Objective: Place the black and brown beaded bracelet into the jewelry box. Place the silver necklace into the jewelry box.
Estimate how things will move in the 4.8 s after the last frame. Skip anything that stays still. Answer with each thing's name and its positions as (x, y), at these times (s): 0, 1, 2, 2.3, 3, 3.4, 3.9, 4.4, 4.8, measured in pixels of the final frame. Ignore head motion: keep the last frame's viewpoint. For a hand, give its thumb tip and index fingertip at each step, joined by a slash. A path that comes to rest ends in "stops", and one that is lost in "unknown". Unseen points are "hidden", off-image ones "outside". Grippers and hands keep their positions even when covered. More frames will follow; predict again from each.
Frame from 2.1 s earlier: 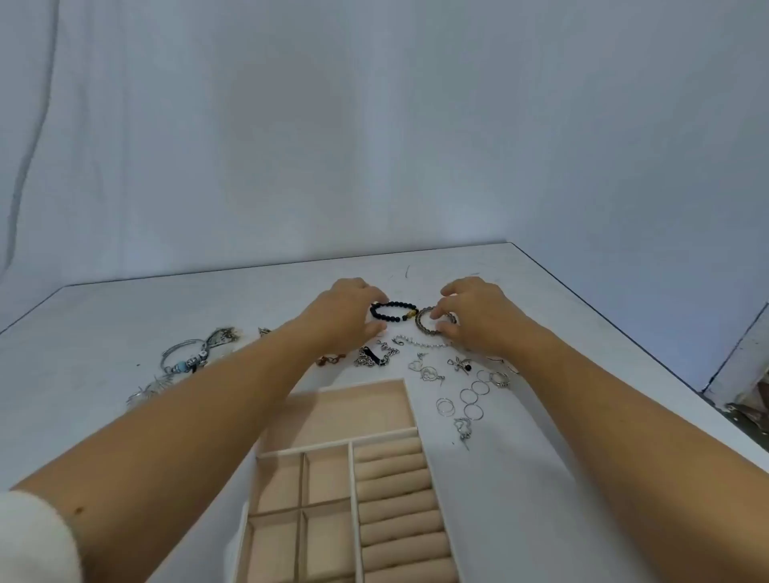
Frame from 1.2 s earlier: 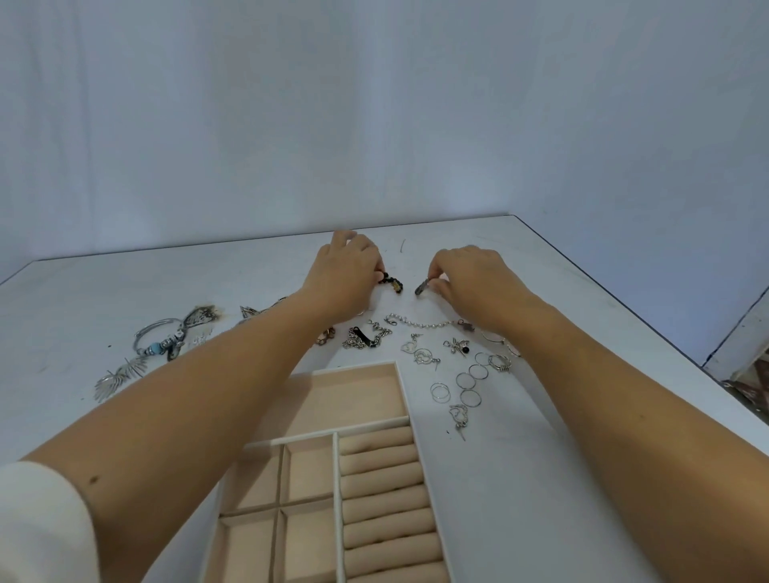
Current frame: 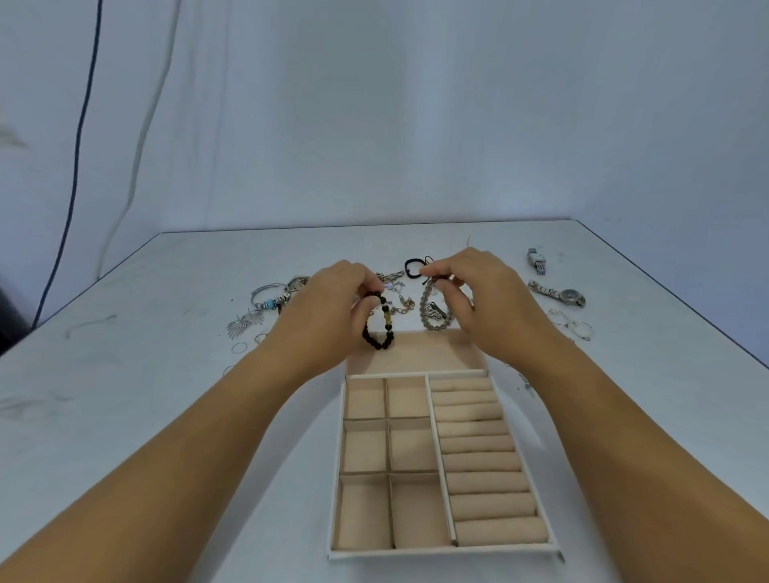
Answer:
black beaded bracelet: (379, 322) (384, 360) stops
brown beaded bracelet: (436, 303) (425, 320) (403, 347) (406, 347) (421, 355) stops
thin silver chain: (501, 300) (501, 300) (501, 300) (501, 300) (501, 300) (501, 300) (501, 300) (511, 298) (500, 277)
left hand: (375, 296)/(381, 288) (401, 337)/(394, 327) (373, 339)/(372, 321) (372, 338)/(372, 323) (408, 310)/(407, 297) (465, 282)/(463, 277) (489, 297)/(490, 294) (487, 284)/(486, 288) (479, 254)/(483, 255)
right hand: (440, 282)/(420, 270) (426, 297)/(409, 286) (409, 356)/(400, 346) (413, 364)/(402, 358) (484, 301)/(476, 296) (529, 288)/(521, 283) (532, 304)/(525, 299) (518, 298)/(513, 300) (515, 293)/(513, 294)

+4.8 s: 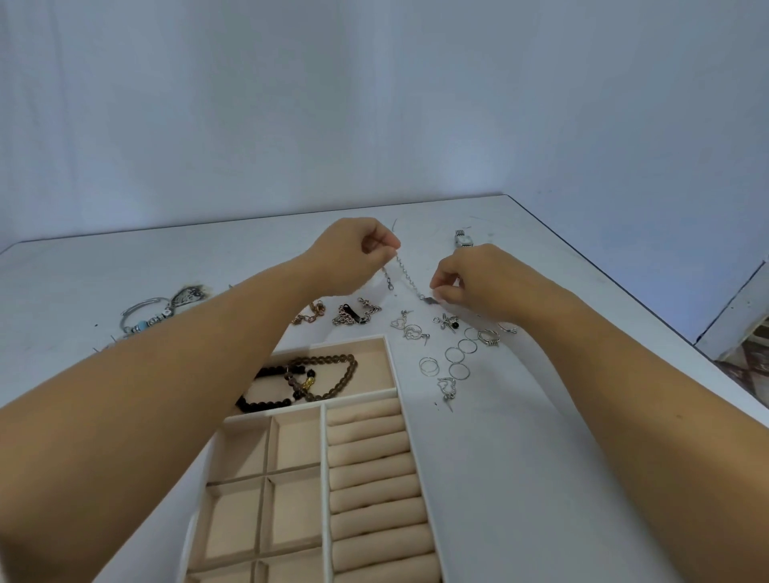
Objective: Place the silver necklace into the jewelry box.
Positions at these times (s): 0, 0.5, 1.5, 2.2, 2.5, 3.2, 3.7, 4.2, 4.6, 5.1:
thin silver chain: (405, 275) (324, 263) (315, 277) (311, 261) (312, 285) (341, 359) (339, 371) stops
silver chain bracelet with black plate: (353, 313) (353, 313) (353, 291) (361, 247) (340, 244) (348, 259) (328, 258) (351, 339) (359, 368) (366, 371)
left hand: (391, 245)/(397, 246) (314, 232)/(320, 229) (314, 240)/(316, 233) (295, 217)/(297, 207) (289, 231)/(290, 220) (339, 335)/(342, 326) (311, 325)/(313, 305) (299, 346)/(302, 326) (307, 350)/(308, 332) (314, 351)/(312, 335)
right hand: (436, 286)/(434, 287) (372, 305)/(363, 298) (358, 255)/(346, 252) (357, 186)/(337, 177) (348, 176)/(325, 166) (351, 196)/(327, 189) (331, 182)/(304, 175) (346, 301)/(328, 298) (358, 351)/(341, 354) (358, 351)/(351, 347)

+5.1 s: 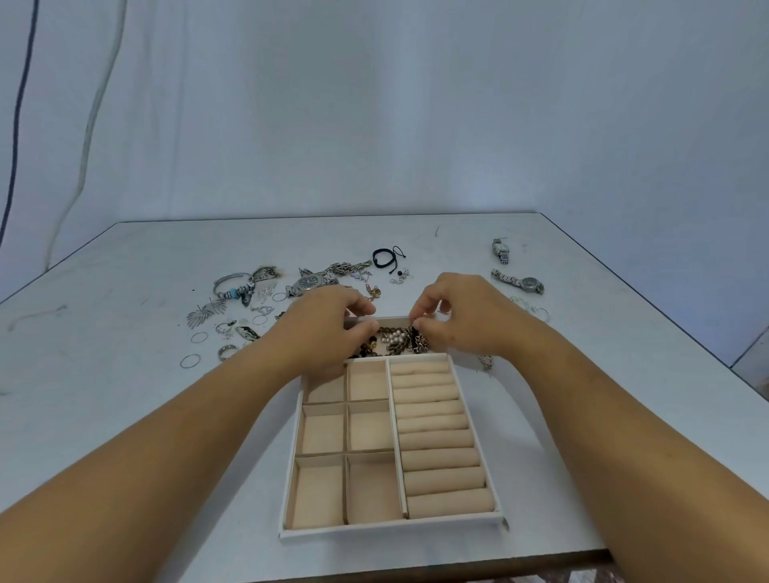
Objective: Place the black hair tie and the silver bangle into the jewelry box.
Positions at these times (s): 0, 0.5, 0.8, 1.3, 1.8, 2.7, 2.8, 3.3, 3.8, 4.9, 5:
black cord bracelet: (384, 257) (384, 257) (384, 257) (395, 251) (340, 235) (293, 255) (291, 255) (231, 268) (167, 297) (178, 282) (187, 272)
silver bangle with turquoise bead: (233, 287) (233, 287) (233, 287) (233, 287) (233, 287) (233, 287) (233, 287) (233, 287) (233, 287) (237, 282) (255, 284)
left hand: (379, 319)/(376, 308) (368, 263)/(364, 252) (376, 251)/(378, 250) (389, 246)/(387, 249) (326, 226)/(327, 230) (280, 246)/(280, 248) (278, 249)/(278, 250) (213, 264)/(213, 265) (143, 297)/(147, 296) (156, 282)/(158, 284) (163, 275)/(165, 277)
right hand: (416, 321)/(410, 318) (423, 280)/(415, 271) (417, 271)/(412, 260) (417, 265)/(415, 265) (378, 268)/(374, 266) (337, 268)/(324, 249) (335, 265)/(323, 250) (279, 301)/(271, 293) (222, 329)/(212, 302) (235, 267)/(235, 264) (244, 263)/(244, 257)

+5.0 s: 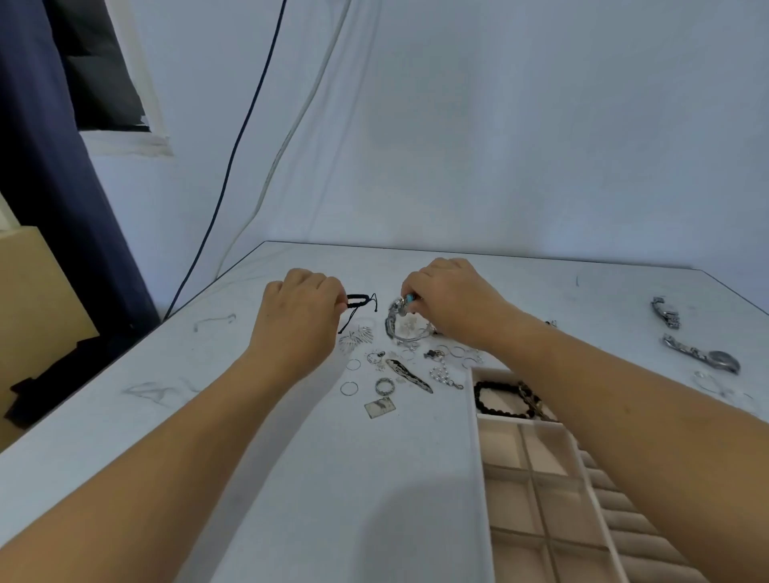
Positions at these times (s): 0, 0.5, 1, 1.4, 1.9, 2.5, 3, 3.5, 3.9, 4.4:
black cord bracelet: (357, 301) (491, 327) (556, 375) (538, 379) (528, 392) stops
silver bangle with turquoise bead: (408, 319) (532, 343) (583, 365) (574, 368) (567, 370) (568, 371) (565, 386) (571, 407) (577, 398) (574, 400)
left hand: (337, 301)/(336, 303) (466, 319)/(465, 317) (530, 361)/(528, 361) (514, 370)/(510, 371) (506, 381)/(505, 381) (520, 393)/(518, 379) (529, 387)/(514, 358) (516, 390)/(505, 366) (520, 392)/(507, 365) (522, 395)/(508, 366)
right hand: (407, 297)/(404, 291) (547, 328)/(542, 313) (604, 350)/(593, 332) (597, 358)/(588, 340) (588, 362)/(582, 344) (587, 359)/(582, 341) (573, 391)/(569, 369) (584, 427)/(566, 391) (599, 398)/(595, 393) (589, 407)/(585, 392)

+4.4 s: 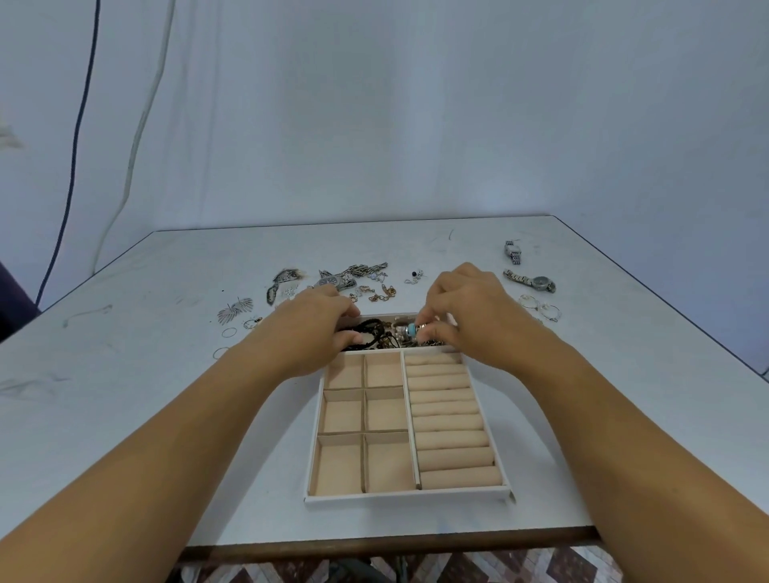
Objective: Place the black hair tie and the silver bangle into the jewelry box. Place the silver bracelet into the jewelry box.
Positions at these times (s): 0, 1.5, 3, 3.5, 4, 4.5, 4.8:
silver hoop earring: (530, 302) hidden hidden hidden (543, 293) (607, 285) (612, 309)
left hand: (367, 331)/(361, 311) (289, 262)/(288, 246) (411, 285)/(412, 268) (473, 293)/(478, 285) (507, 295)/(507, 283) (539, 301)/(535, 289) (556, 301)/(548, 294)
right hand: (413, 331)/(414, 320) (382, 266)/(381, 249) (503, 278)/(493, 267) (523, 292)/(511, 285) (527, 291)/(528, 292) (591, 274)/(584, 281) (593, 301)/(583, 306)

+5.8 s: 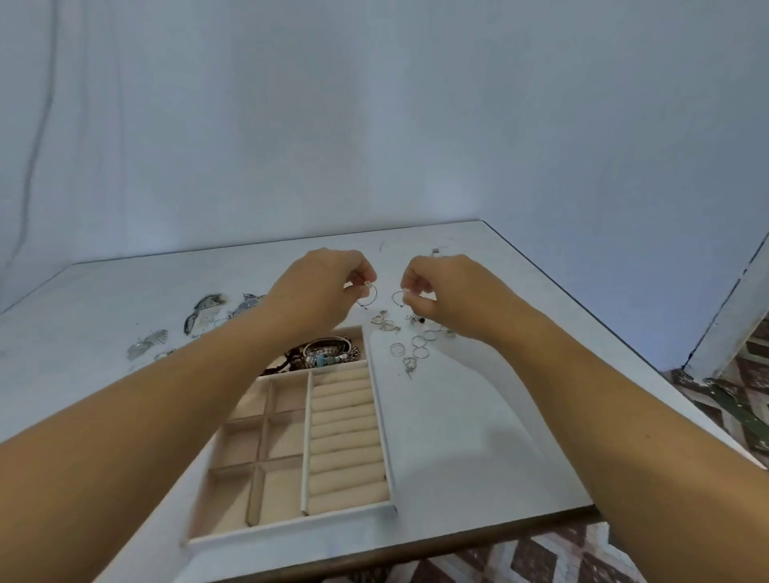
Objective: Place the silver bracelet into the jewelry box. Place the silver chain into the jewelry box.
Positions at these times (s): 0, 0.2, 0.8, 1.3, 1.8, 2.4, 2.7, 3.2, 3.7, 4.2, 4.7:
silver hoop earring: (401, 297) (368, 324) (306, 354) (305, 353) (305, 353) (290, 370) (289, 384) (293, 398) stops
silver hoop earring: (367, 295) (325, 313) (255, 368) (278, 380) (282, 397) (286, 401) stops
left hand: (366, 284)/(373, 277) (324, 304)/(331, 295) (258, 358)/(268, 347) (272, 363)/(284, 355) (287, 383)/(293, 377) (243, 361)/(255, 336) (244, 366)/(253, 339) (251, 369)/(257, 343) (268, 318)/(272, 299) (301, 309)/(296, 313) (316, 300)/(316, 302)
right hand: (406, 294)/(406, 289) (368, 312)/(363, 304) (309, 351)/(303, 341) (306, 351)/(306, 339) (305, 350)/(303, 335) (287, 356)/(282, 343) (280, 373)/(272, 361) (288, 383)/(290, 365) (330, 307)/(327, 296) (346, 300)/(341, 280) (342, 296)/(335, 279)

